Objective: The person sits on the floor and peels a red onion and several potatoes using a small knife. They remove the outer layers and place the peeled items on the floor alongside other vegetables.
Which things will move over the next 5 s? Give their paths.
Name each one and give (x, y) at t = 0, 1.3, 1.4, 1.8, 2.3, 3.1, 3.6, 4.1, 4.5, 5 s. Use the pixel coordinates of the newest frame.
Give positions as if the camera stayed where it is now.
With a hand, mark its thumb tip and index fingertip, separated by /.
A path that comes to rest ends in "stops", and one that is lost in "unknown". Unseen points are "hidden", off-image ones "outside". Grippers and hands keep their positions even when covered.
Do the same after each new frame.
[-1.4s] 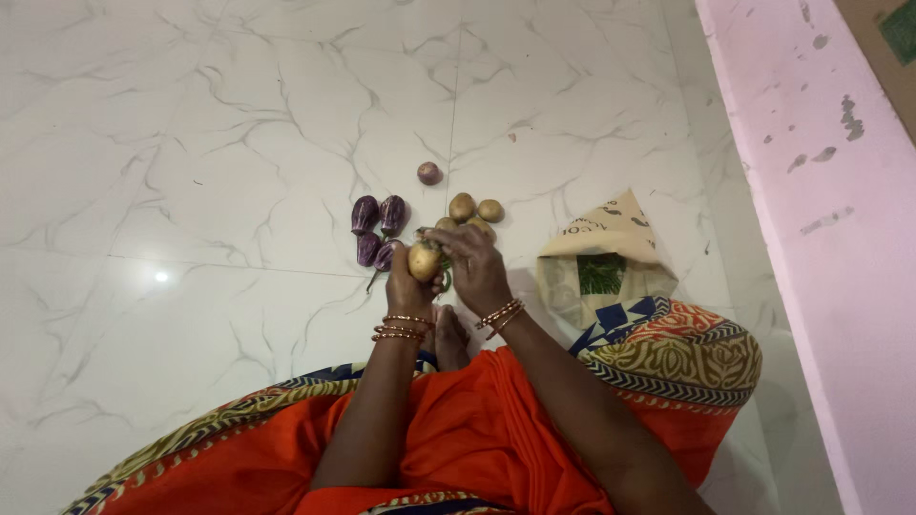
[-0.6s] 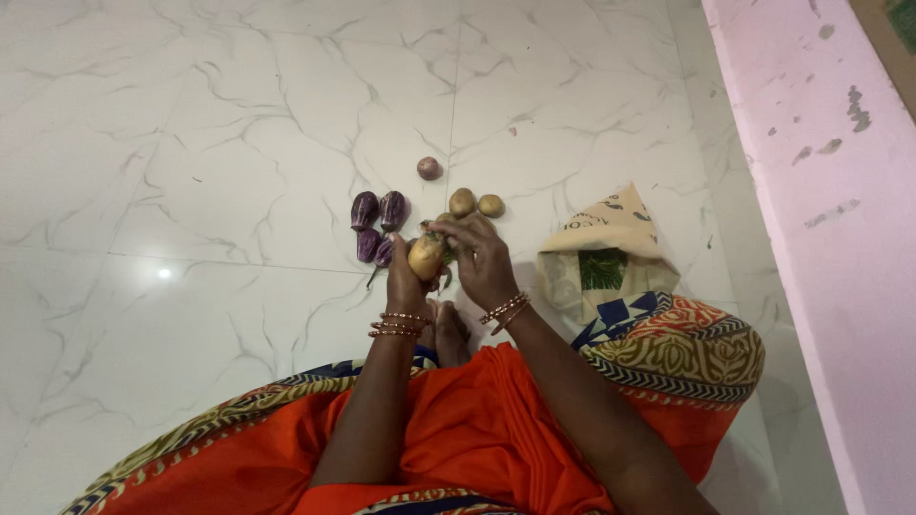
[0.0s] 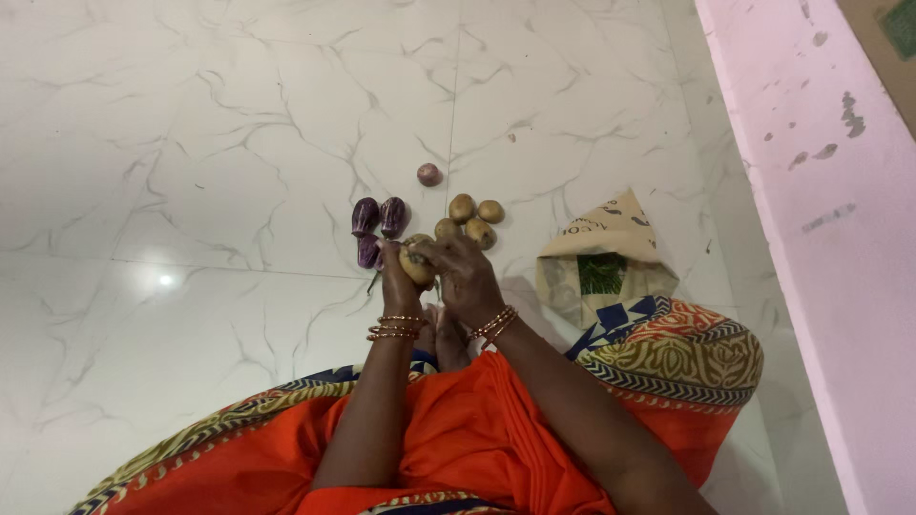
yellow-brown potato: (417, 259) (405, 249) (406, 248) (410, 238) (426, 233) (437, 233) (445, 244) (439, 242) (445, 247) (432, 237)
small green patterned cloth: (421, 253) (426, 243) (427, 245) (429, 237) (434, 231) (437, 237) (453, 226) (437, 236) (450, 226) (433, 241)
left hand: (380, 240)/(414, 242) (364, 247)/(409, 232) (366, 247)/(410, 233) (385, 240)/(418, 227) (407, 236)/(410, 220) (433, 246)/(423, 209) (421, 244)/(434, 215) (425, 243)/(429, 217) (423, 245)/(434, 222) (423, 244)/(423, 219)
right hand: (447, 261)/(415, 245) (432, 255)/(425, 237) (430, 257)/(424, 237) (432, 258)/(429, 234) (460, 249)/(437, 230) (467, 247)/(437, 229) (468, 230)/(455, 215) (465, 247)/(436, 233) (464, 232)/(449, 218) (461, 248)/(432, 232)

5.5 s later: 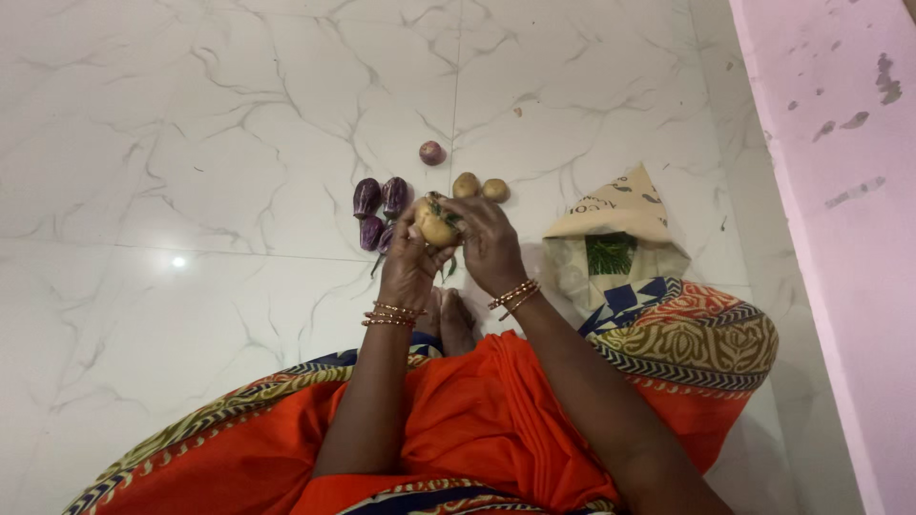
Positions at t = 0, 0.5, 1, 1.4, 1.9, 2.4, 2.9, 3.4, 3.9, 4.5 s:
left hand: (417, 223)/(425, 202) (438, 229)/(436, 205) (423, 228)/(423, 201) (429, 230)/(420, 202) (427, 229)/(429, 203) (426, 227)/(421, 203) (427, 229)/(429, 204) (426, 228)/(423, 205) (429, 229)/(431, 205) (440, 235)/(433, 205)
right hand: (465, 220)/(444, 199) (474, 231)/(441, 216) (463, 219)/(446, 200) (457, 228)/(431, 215) (464, 212)/(450, 195) (458, 229)/(434, 214) (463, 214)/(450, 197) (455, 228)/(432, 215) (466, 215)/(452, 197) (470, 224)/(441, 207)

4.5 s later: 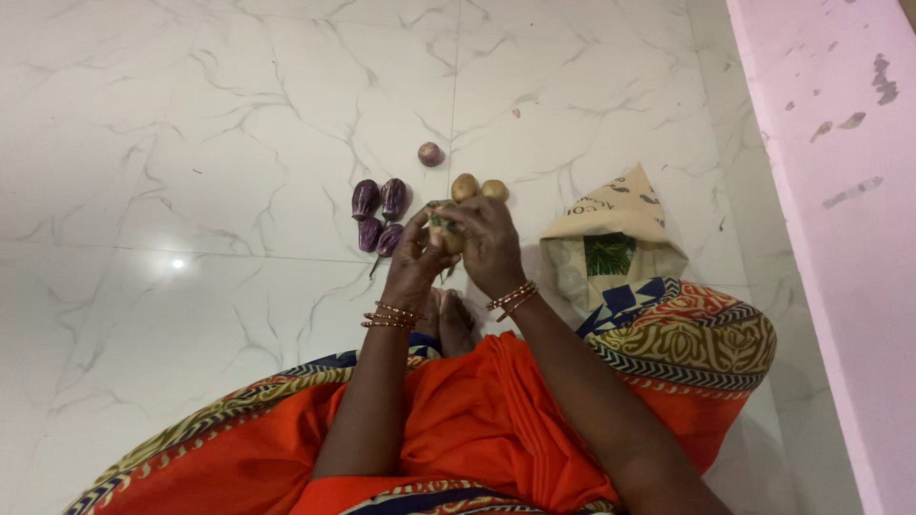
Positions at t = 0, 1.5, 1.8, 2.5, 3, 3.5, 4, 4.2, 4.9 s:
yellow-brown potato: (448, 230) (433, 222) (424, 217) (433, 221) (434, 221) (436, 224) (431, 221) (439, 234) (437, 221)
left hand: (441, 236)/(434, 207) (420, 227)/(419, 202) (423, 227)/(418, 201) (423, 226)/(421, 202) (432, 232)/(423, 205) (424, 228)/(422, 204) (429, 230)/(421, 204) (440, 240)/(428, 209) (438, 231)/(425, 204)
right hand: (470, 225)/(441, 209) (454, 223)/(444, 202) (450, 235)/(430, 218) (454, 224)/(444, 203) (454, 229)/(437, 211) (460, 218)/(448, 199) (457, 233)/(430, 211) (458, 219)/(437, 204) (454, 227)/(432, 210)

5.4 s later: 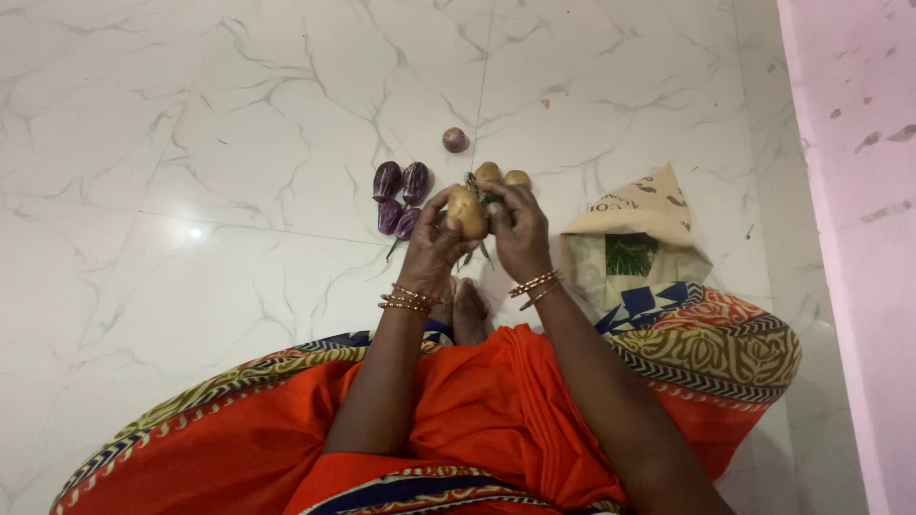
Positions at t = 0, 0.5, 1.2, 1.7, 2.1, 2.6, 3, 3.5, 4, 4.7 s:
small green patterned cloth: (482, 196) (463, 211) (464, 203) (476, 198) (471, 200) (454, 205) (458, 204) (453, 204) (473, 198) (464, 202)
right hand: (490, 204)/(482, 183) (483, 218)/(459, 201) (473, 216)/(461, 192) (481, 211)/(473, 182) (477, 214)/(469, 190) (472, 214)/(461, 196) (476, 213)/(464, 195) (476, 216)/(458, 197) (482, 207)/(475, 189) (483, 205)/(469, 193)

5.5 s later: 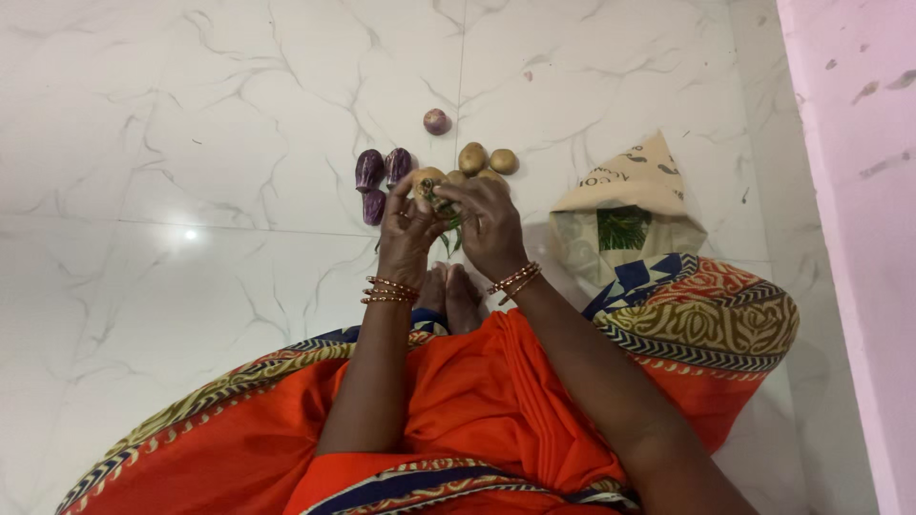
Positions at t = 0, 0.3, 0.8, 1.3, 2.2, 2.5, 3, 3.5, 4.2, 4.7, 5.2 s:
yellow-brown potato: (431, 189) (453, 206) (422, 188) (441, 194) (445, 196) (458, 207) (420, 186) (452, 205) (419, 185) (455, 207) (418, 185)
small green patterned cloth: (437, 196) (452, 188) (442, 189) (439, 193) (442, 190) (461, 181) (442, 189) (445, 192) (432, 195) (452, 184) (435, 192)
left hand: (428, 201)/(418, 174) (455, 219)/(439, 184) (415, 198)/(411, 172) (443, 206)/(428, 174) (446, 208)/(432, 174) (455, 217)/(445, 179) (415, 197)/(406, 172) (455, 217)/(442, 182) (416, 196)/(407, 174) (452, 218)/(441, 184) (415, 196)/(406, 171)
right hand: (458, 205)/(439, 187) (472, 191)/(454, 175) (458, 198)/(444, 180) (465, 197)/(442, 183) (470, 200)/(445, 181) (476, 181)/(462, 170) (456, 199)/(444, 179) (474, 192)/(447, 179) (454, 202)/(436, 187) (472, 185)/(454, 171) (450, 202)/(438, 186)

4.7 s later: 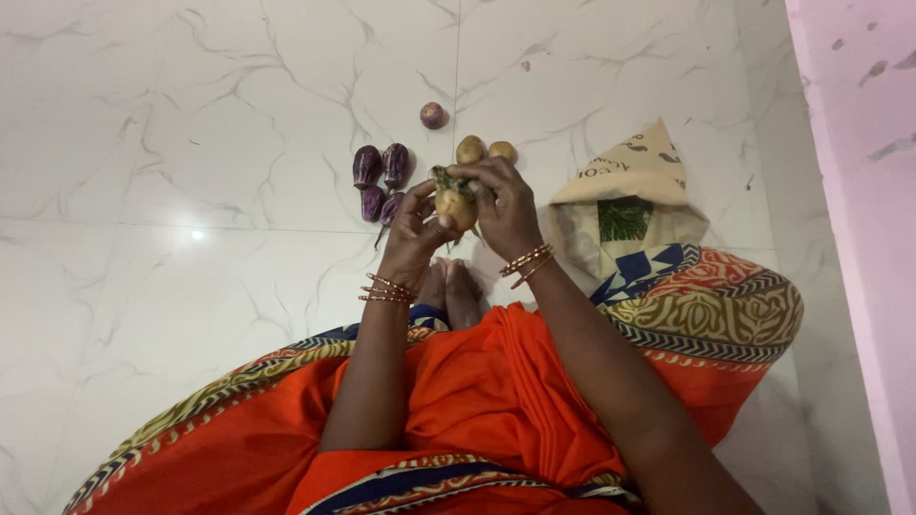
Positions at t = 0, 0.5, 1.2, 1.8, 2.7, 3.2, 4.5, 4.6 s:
yellow-brown potato: (455, 206) (418, 184) (449, 199) (423, 185) (418, 183) (442, 196) (450, 204) (453, 205)
small green patterned cloth: (452, 183) (435, 191) (455, 175) (429, 189) (438, 188) (437, 183) (443, 184) (450, 180)
left hand: (453, 217)/(441, 183) (415, 195)/(405, 170) (445, 211)/(432, 175) (423, 197)/(409, 170) (412, 192)/(407, 170) (443, 205)/(431, 177) (450, 210)/(439, 181) (448, 211)/(440, 180)
right hand: (472, 184)/(453, 169) (450, 201)/(438, 184) (470, 179)/(456, 164) (458, 205)/(432, 189) (453, 198)/(437, 176) (464, 191)/(440, 174) (466, 183)/(447, 170) (469, 182)/(449, 167)

